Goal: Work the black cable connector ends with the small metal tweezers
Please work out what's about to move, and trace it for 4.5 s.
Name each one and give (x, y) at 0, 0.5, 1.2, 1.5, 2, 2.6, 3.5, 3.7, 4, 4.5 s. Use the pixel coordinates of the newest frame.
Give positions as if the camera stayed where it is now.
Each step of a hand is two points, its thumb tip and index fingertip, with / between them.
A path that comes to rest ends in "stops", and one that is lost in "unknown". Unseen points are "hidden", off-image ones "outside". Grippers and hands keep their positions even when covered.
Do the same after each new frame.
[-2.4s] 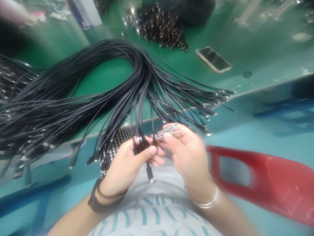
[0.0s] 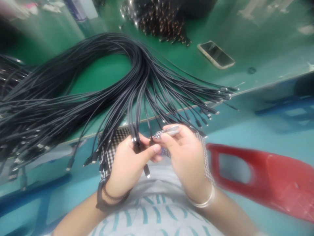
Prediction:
small metal tweezers: (167, 132) (169, 131) (151, 128) (161, 119) (169, 101) (178, 82) (167, 120) stops
handful of black cables with connectors: (138, 121) (141, 122) (143, 117) (143, 117) (146, 115) (142, 112) stops
left hand: (162, 145)/(148, 145) (160, 144)/(158, 143) (151, 139)/(157, 139) (150, 134)/(153, 131) (156, 137)/(159, 133) (154, 132)/(159, 138) (163, 137)/(163, 135) (163, 136)/(164, 134) (163, 137)/(164, 135) (163, 138)/(163, 137)
right hand: (160, 132)/(165, 130) (165, 134)/(168, 130) (146, 133)/(148, 126) (155, 123)/(158, 118) (163, 103)/(162, 98) (172, 90)/(170, 82) (163, 123)/(166, 118) stops

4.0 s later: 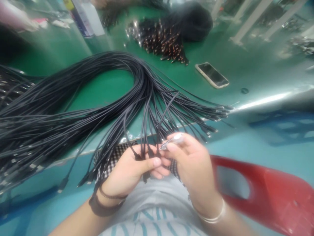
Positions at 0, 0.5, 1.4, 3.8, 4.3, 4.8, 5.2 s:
small metal tweezers: (171, 141) (169, 143) (170, 145) hidden hidden hidden (143, 146)
handful of black cables with connectors: (146, 132) (147, 131) (145, 130) (137, 140) (134, 137) (141, 142) (126, 135)
left hand: (165, 159)/(166, 156) (165, 160)/(165, 158) (165, 162)/(161, 159) (150, 149)/(149, 152) (152, 156)/(145, 153) (160, 150)/(154, 152) (143, 155)/(141, 159)
right hand: (166, 142)/(169, 139) (165, 144)/(168, 140) (164, 149)/(168, 143) unknown

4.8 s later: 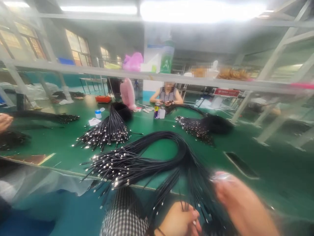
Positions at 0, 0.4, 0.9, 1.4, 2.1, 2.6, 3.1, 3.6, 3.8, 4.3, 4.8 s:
small metal tweezers: hidden (188, 196) (215, 209) (203, 196) (196, 192) (198, 195) (197, 197) (199, 197) (198, 197) (198, 198) (249, 206)
handful of black cables with connectors: (184, 194) (175, 183) (179, 188) (182, 184) (182, 181) (183, 182) (183, 181) (184, 182) (184, 181) (185, 183) (183, 195)
left hand: (200, 207)/(192, 211) (186, 204)/(182, 211) (187, 205)/(188, 206) (192, 203)/(191, 200) (190, 201)/(190, 200) (193, 204)/(192, 205) (197, 210)/(187, 203) (198, 207)/(187, 202) (198, 206)/(187, 204) (200, 213)/(191, 207) (189, 224)/(193, 219)

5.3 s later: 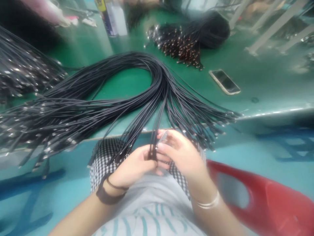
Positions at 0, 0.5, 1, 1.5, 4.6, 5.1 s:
small metal tweezers: (163, 138) (168, 138) (173, 136) (174, 139) hidden hidden
left hand: (163, 164)/(168, 152) (164, 157)/(163, 158) (162, 150)/(162, 152) (164, 150)/(163, 151) unknown
right hand: (158, 144)/(158, 136) (163, 141)/(164, 136) (173, 139)/(174, 134) (171, 141)/(174, 136) unknown

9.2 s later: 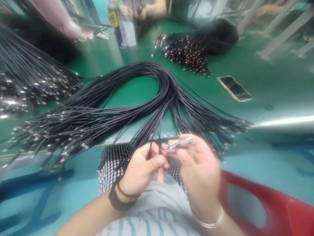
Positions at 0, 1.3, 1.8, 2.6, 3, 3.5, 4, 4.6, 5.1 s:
small metal tweezers: (180, 144) (177, 150) (198, 140) (171, 144) (171, 145) (173, 146) (171, 149) (174, 144) hidden
handful of black cables with connectors: (157, 131) (162, 137) (166, 141) (158, 134) (160, 135) (162, 135) (158, 136) (163, 131) hidden
left hand: (165, 155)/(162, 157) (178, 163)/(170, 164) (164, 170)/(176, 171) (158, 157)/(166, 157) (160, 157)/(169, 157) (161, 160)/(169, 161) (163, 161)/(153, 163) (167, 161)/(160, 162) (132, 154)/(127, 158)
right hand: (176, 147)/(182, 137) (179, 152)/(179, 140) (195, 143)/(199, 134) (169, 147)/(173, 138) (169, 147)/(174, 140) (171, 145)/(175, 141) (168, 154)/(174, 144) (173, 148)/(176, 140) unknown

